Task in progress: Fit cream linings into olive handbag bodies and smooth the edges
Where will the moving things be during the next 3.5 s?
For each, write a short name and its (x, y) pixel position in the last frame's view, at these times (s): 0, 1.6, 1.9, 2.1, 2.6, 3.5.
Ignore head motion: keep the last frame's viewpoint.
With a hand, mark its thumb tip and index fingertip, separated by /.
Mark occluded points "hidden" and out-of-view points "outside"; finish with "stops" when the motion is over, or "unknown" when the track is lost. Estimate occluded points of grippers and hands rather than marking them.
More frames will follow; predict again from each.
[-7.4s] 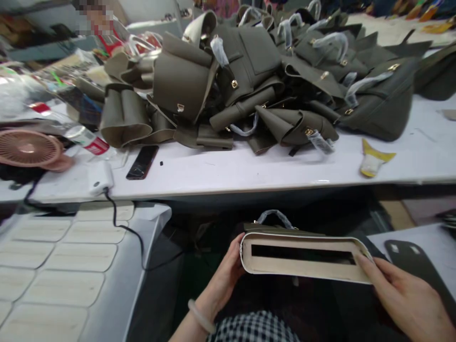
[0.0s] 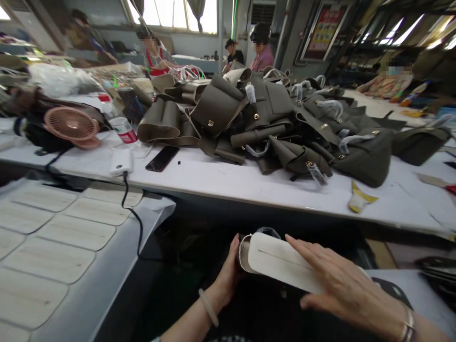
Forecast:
olive handbag body: (285, 255) (293, 261) (293, 260) (295, 261) (294, 263) (292, 263)
cream oblong lining panel: (303, 267) (299, 265) (298, 262) (297, 260) (293, 257) (290, 258)
left hand: (236, 239)/(248, 238) (238, 239)/(252, 240) (234, 247)/(244, 244) (244, 266)/(249, 256) (252, 253)/(262, 254) (258, 252)/(268, 253)
right hand: (305, 290)/(288, 238) (286, 263)/(272, 252) (289, 260)/(270, 245) (285, 265)/(259, 252) (265, 257)/(253, 251) (264, 255)/(250, 247)

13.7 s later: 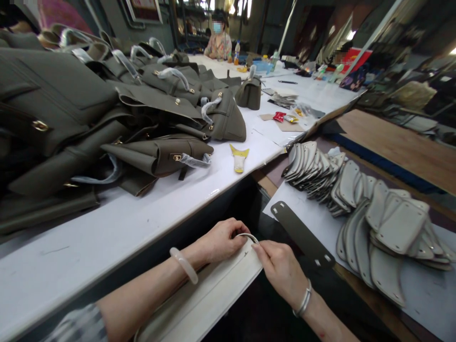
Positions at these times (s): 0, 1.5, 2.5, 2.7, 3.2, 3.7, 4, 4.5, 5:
olive handbag body: (198, 290) (206, 283) (201, 291) (200, 290) (201, 292) (202, 296) (202, 297) (199, 295) (204, 286)
cream oblong lining panel: (208, 293) (212, 286) (203, 304) (202, 305) (203, 305) (203, 305) (203, 304) (203, 305) (205, 299)
left hand: (243, 240)/(249, 238) (244, 238)/(245, 236) (172, 293)/(164, 306) (168, 289)/(164, 300) (168, 288)/(166, 298) (169, 292)/(168, 300) (170, 295)/(167, 302) (150, 285)/(160, 299) unknown
right hand: (255, 244)/(255, 258) (260, 242)/(250, 244) (197, 296)/(195, 298) (197, 296)/(193, 295) (200, 293)/(201, 276) (210, 262)/(203, 272) (209, 253)/(199, 262) (173, 332)/(162, 322) outside/(149, 335)

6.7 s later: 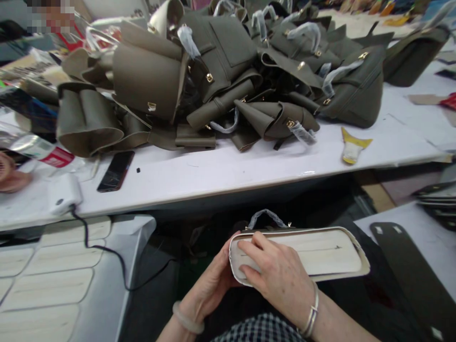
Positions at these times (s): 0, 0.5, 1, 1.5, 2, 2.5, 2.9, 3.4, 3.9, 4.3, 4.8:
olive handbag body: (296, 243) (299, 240) (299, 243) (299, 244) (297, 248) (292, 250) (292, 247) (290, 245) (287, 247) stops
cream oblong lining panel: (296, 255) (300, 254) (300, 256) (300, 256) (297, 257) (290, 260) (286, 258) stops
left hand: (227, 249)/(239, 237) (228, 248)/(242, 231) (229, 248)/(239, 233) (234, 253)/(238, 236) (234, 252)/(239, 234) (226, 240)/(238, 234) (241, 233)/(238, 234) (238, 230)/(237, 231) (229, 239)/(240, 232) (228, 249)/(240, 235) (229, 252)/(240, 235)
right hand: (247, 262)/(240, 253) (247, 263)/(240, 252) (247, 263)/(243, 253) (247, 263)/(241, 252) (254, 266)/(232, 258) (256, 266)/(229, 257) (255, 266)/(230, 256) (257, 269)/(234, 257) (260, 266)/(237, 256) (258, 265)/(236, 255) (255, 263)/(235, 257)

